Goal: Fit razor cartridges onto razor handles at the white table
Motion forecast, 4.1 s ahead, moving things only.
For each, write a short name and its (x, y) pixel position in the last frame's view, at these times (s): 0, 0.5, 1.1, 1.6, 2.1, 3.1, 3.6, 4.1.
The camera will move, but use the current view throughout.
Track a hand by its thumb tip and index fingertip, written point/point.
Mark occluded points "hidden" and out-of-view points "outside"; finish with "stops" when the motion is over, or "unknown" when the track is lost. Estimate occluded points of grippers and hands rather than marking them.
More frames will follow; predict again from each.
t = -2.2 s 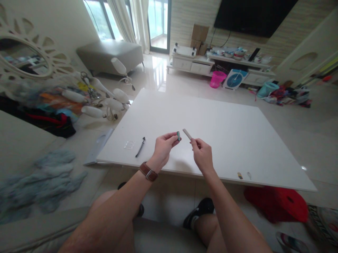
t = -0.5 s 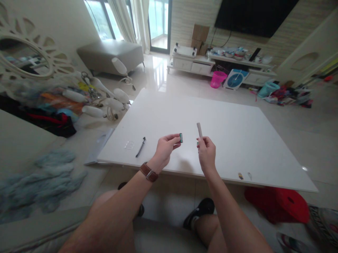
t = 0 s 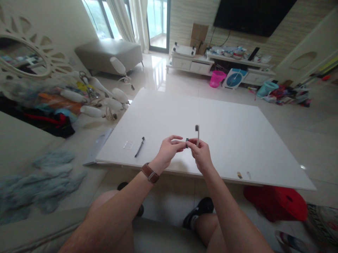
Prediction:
beige toothbrush: (198, 136) (209, 141) (208, 144) (192, 135) (178, 163) (175, 166) (177, 164) (177, 164)
green and black razor cartridge: (187, 143) (205, 148) (204, 152) stops
left hand: (187, 144)/(183, 139) (185, 142)/(183, 139) (181, 140)/(181, 138) (187, 155)/(186, 141) (184, 168)/(192, 160) unknown
right hand: (187, 141)/(187, 142) (205, 148)/(206, 146) (205, 151)/(206, 152) (192, 141)/(192, 139) (165, 173)/(163, 169) (164, 185)/(157, 172) (164, 182)/(158, 169) (164, 182)/(158, 169)

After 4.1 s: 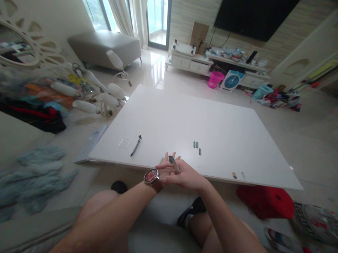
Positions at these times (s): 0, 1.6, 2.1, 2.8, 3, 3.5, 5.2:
beige toothbrush: (175, 164) (167, 177) (166, 178) (165, 180) (164, 181) (163, 180) (194, 150)
right hand: (161, 183)/(155, 169) (163, 187)/(157, 169) (163, 190)/(158, 175) (163, 193)/(160, 181) (164, 192)/(158, 178) (163, 192)/(158, 176) (193, 154)/(188, 151)

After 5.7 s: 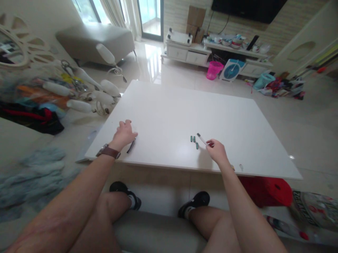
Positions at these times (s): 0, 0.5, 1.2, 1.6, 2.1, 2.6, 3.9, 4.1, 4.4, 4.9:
beige toothbrush: (204, 142) (215, 145) (216, 149) stops
green and black razor cartridge: (197, 145) (197, 145) (193, 147) (185, 139) (179, 143) (178, 146) stops
green and black razor cartridge: (194, 139) (194, 139) (194, 139) (194, 139) (194, 139) (194, 139) (194, 139) (194, 139) (194, 146) (192, 149)
clear plastic cartridge tray: hidden (153, 136) (168, 142) (169, 144) (173, 146) (172, 147) (170, 148) (169, 148) (166, 147) (170, 148)
left hand: (134, 136)/(129, 126) (165, 139)/(163, 137) (175, 149)/(176, 142) (178, 147)/(177, 143) (179, 149)/(178, 144) (178, 149)/(179, 145) (179, 145)/(177, 146) (178, 145)/(177, 146) (179, 146)/(177, 146) (181, 147)/(179, 148)
right hand: (204, 147)/(202, 145) (217, 149)/(218, 146) (197, 149)/(195, 149) (188, 141)/(188, 142) (182, 145)/(182, 145) (181, 145)/(180, 146) (194, 143)/(194, 139) (191, 148)/(191, 140) (191, 149)/(192, 144) (192, 151)/(191, 153)

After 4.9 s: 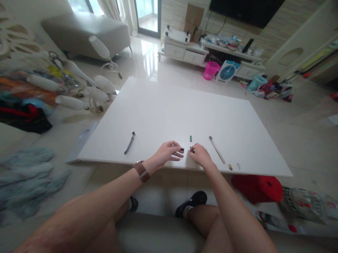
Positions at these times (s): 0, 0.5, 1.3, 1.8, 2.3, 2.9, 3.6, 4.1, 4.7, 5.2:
green and black razor cartridge: (182, 149) (183, 150) (178, 144) (177, 144) (178, 144) (178, 144) (177, 143) (176, 143) stops
green and black razor cartridge: (191, 149) (190, 151) (186, 140) (177, 147) (177, 147) (178, 148) (175, 146) stops
green and black razor cartridge: (191, 138) (191, 138) (191, 138) (191, 138) (191, 138) (191, 138) (186, 151) (186, 150) (184, 141) (175, 147)
clear plastic cartridge tray: (180, 151) (180, 153) (177, 148) (176, 147) (176, 148) (177, 148) (175, 147) stops
left hand: (183, 147)/(180, 149) (185, 148)/(181, 150) (176, 143)/(178, 143) (178, 145)/(179, 144) (178, 144)/(179, 143) (180, 146)/(178, 144) (174, 143)/(176, 142) (173, 143)/(176, 142) (171, 142)/(174, 138) (173, 142)/(176, 138)
right hand: (191, 151)/(190, 153) (194, 154)/(189, 152) (188, 141)/(187, 142) (179, 148)/(178, 149) (181, 147)/(180, 145) (189, 144)/(190, 139) (184, 152)/(183, 152) (186, 152)/(185, 153) (186, 144)/(184, 144) (177, 149)/(175, 150)

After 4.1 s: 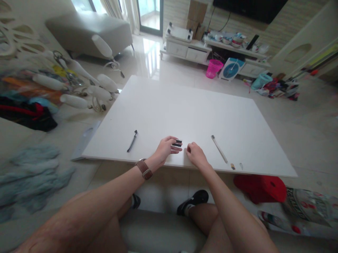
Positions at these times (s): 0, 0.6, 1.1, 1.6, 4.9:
green and black razor cartridge: (189, 149) (186, 140) (177, 146) stops
right hand: (188, 151)/(187, 152) (188, 143)/(186, 143) (179, 148)/(177, 149) (183, 147)/(180, 142) (228, 133)/(216, 149)

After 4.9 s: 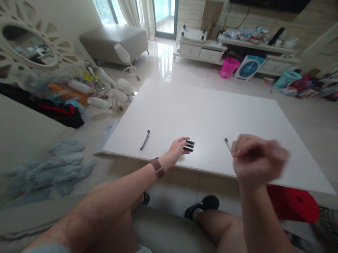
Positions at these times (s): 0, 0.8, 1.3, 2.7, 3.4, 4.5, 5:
green and black razor cartridge: (190, 142) (192, 144) (193, 149) (190, 149) (189, 151) stops
green and black razor cartridge: (189, 145) (192, 148) (192, 153) (190, 153) (189, 155) stops
green and black razor cartridge: (188, 149) (192, 151) (192, 157) (190, 156) stops
clear plastic cartridge tray: (189, 146) (192, 148) (192, 153) (190, 154) stops
left hand: (187, 144)/(191, 140) (194, 146)/(194, 144) (196, 146)/(195, 150) (191, 147)/(193, 150) (190, 148)/(193, 151) (192, 149)/(193, 152) (192, 151)/(193, 153)
right hand: (245, 137)/(231, 153) (198, 147)/(196, 147) (198, 147)/(197, 152) (194, 151)/(191, 151) (194, 151)/(191, 152) stops

